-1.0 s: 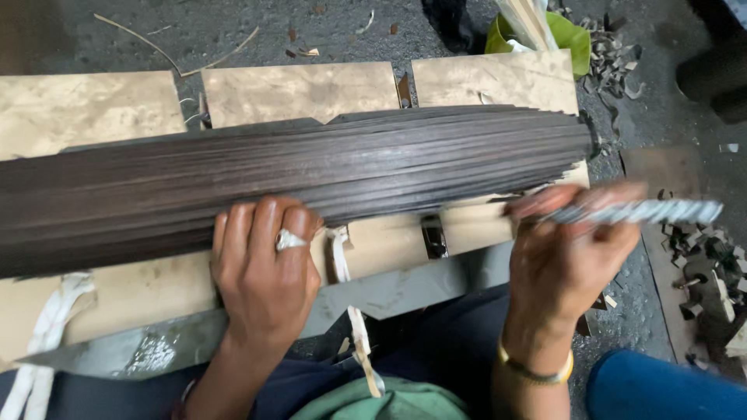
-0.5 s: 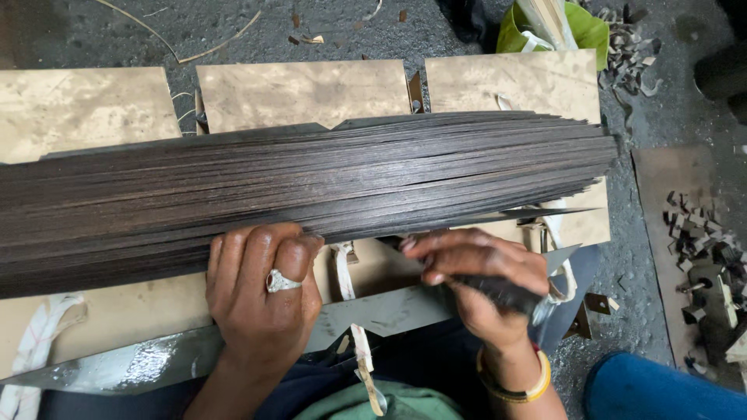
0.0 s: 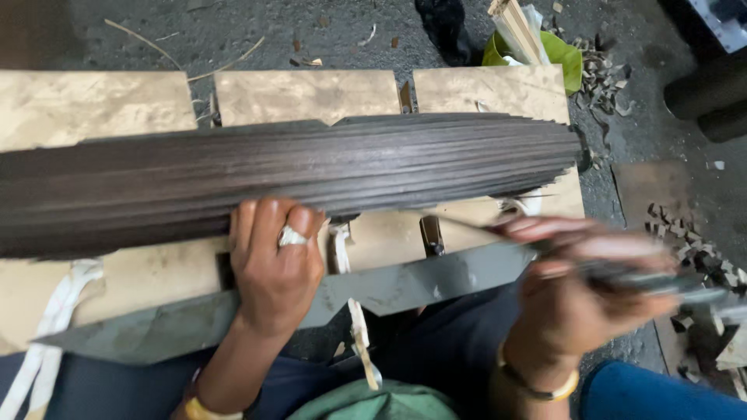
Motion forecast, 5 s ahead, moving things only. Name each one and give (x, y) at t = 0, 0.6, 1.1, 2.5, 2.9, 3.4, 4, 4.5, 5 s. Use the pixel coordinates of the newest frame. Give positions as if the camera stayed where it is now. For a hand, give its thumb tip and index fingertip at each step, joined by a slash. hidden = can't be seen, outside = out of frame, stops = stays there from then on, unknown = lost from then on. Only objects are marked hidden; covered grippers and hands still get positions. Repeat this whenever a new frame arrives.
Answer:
dark flat metal bar tool: (595, 267) (438, 135) stops
thin grey notched metal strip: (341, 288) (341, 288) (341, 288) (380, 221) (380, 219) (387, 216) (361, 222) (352, 235) (356, 242)
left hand: (311, 214)/(310, 223) (122, 256)/(118, 251) (133, 248)/(142, 270) (276, 277)/(269, 270) (292, 257)/(284, 254) (331, 246)/(317, 240) (273, 264)/(264, 265) (266, 300)/(261, 300) (295, 292)/(284, 286)
right hand: (537, 227)/(548, 222) (435, 199)/(441, 189) (437, 198)/(441, 207) (570, 182)/(578, 185) (567, 186)/(572, 190) (564, 185)/(576, 192) (571, 206)/(583, 193) (545, 225)/(539, 198) (544, 242)/(546, 198)

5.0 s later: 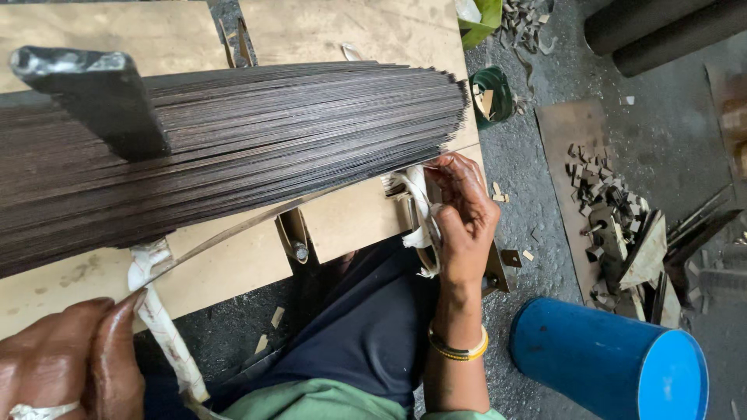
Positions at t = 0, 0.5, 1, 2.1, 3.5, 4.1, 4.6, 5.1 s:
thin grey notched metal strip: (204, 245) (218, 239) (165, 225) (141, 207) hidden hidden hidden hidden
left hand: (123, 323)/(107, 317) (143, 323)/(131, 309) (78, 255)/(67, 271) (85, 227)/(73, 226) (88, 229)/(82, 243) (66, 247)/(65, 235) outside (35, 355)/(23, 347)
right hand: (442, 212)/(440, 161) (438, 213)/(436, 162) (476, 136)/(478, 142) (450, 137)/(459, 132) (73, 88)/outside (320, 182)/(260, 164) (330, 179)/(269, 191) (314, 223)/(258, 231)

